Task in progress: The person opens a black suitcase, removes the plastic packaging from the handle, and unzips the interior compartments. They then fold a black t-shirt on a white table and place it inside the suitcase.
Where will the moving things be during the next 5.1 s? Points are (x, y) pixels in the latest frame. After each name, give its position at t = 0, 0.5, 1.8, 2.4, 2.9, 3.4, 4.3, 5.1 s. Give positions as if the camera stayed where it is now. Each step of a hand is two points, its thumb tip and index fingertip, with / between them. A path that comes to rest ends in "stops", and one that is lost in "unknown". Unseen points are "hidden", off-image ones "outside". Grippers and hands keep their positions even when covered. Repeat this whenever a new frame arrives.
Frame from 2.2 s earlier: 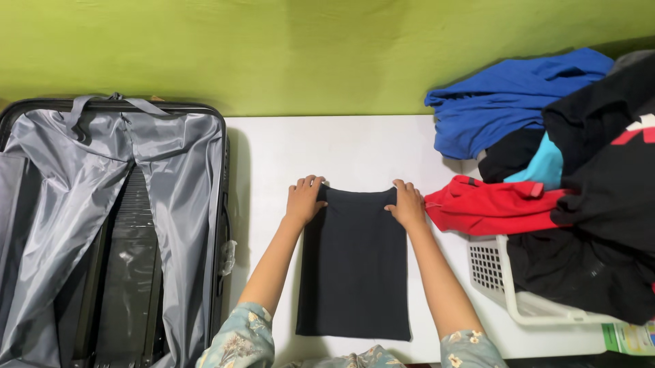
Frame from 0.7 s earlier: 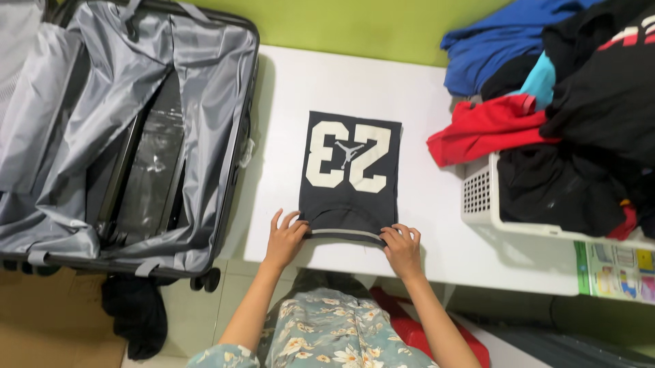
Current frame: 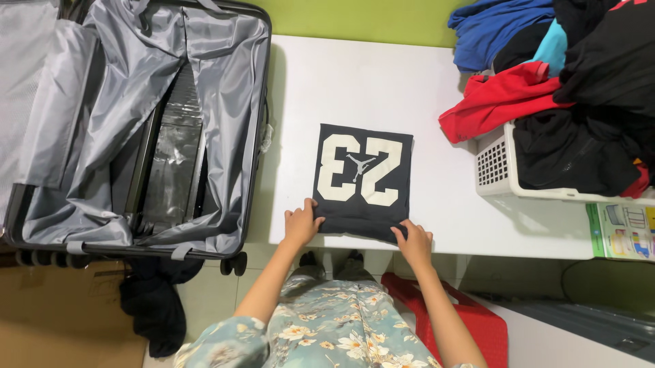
black t-shirt with white number 23: (362, 184) (359, 180) (361, 168) (365, 162) (362, 158) (361, 153) (360, 134) (363, 152)
left hand: (323, 219)/(314, 206) (320, 221)/(326, 217) (332, 208)/(335, 199) (341, 177)/(336, 175) (352, 187)/(346, 179) (342, 163)/(347, 157) (350, 125)/(352, 119) (366, 140)/(358, 145)
right hand: (393, 229)/(401, 227) (384, 240)/(387, 227) (382, 212)/(384, 201) (378, 200)/(374, 189) (375, 183)/(372, 176) (364, 178)/(365, 162) (363, 146)/(365, 124) (364, 156)/(368, 162)

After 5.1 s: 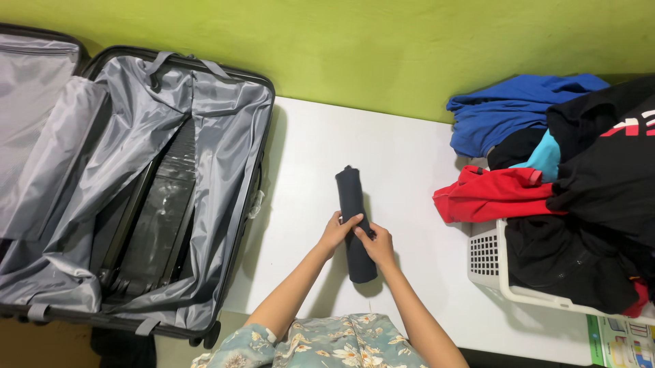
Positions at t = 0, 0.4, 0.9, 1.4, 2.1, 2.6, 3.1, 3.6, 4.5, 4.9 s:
black t-shirt with white number 23: (355, 225) (363, 240) (319, 270) (186, 304) (119, 252) (130, 238) (131, 211) (94, 224) (66, 222) (65, 224)
left hand: (358, 216)/(350, 216) (373, 240)/(361, 223) (324, 261)/(320, 248) (180, 292)/(192, 273) (113, 236)/(126, 227) (72, 235)/(79, 224) (22, 280)/(17, 260) outside (74, 255)/(64, 222) (75, 260)/(67, 228)
right hand: (355, 229)/(359, 234) (368, 254)/(374, 230) (338, 262)/(328, 252) (207, 292)/(206, 283) (136, 238)/(142, 238) (141, 227)/(151, 230) (135, 211)/(154, 210) (102, 225)/(122, 223) (82, 236)/(91, 195) (81, 242)/(92, 207)

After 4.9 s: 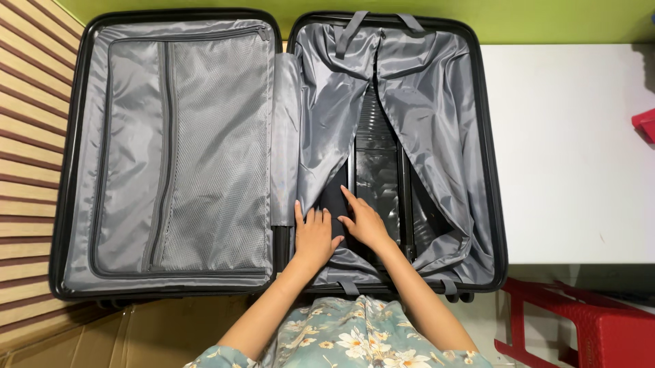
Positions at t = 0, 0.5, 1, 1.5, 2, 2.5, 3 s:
left hand: (341, 238)/(324, 209) (357, 246)/(353, 213) (485, 298)/(493, 258) (632, 343)/outside outside outside outside
right hand: (340, 221)/(343, 186) (355, 239)/(358, 211) (492, 283)/(494, 249) (646, 328)/outside outside outside outside

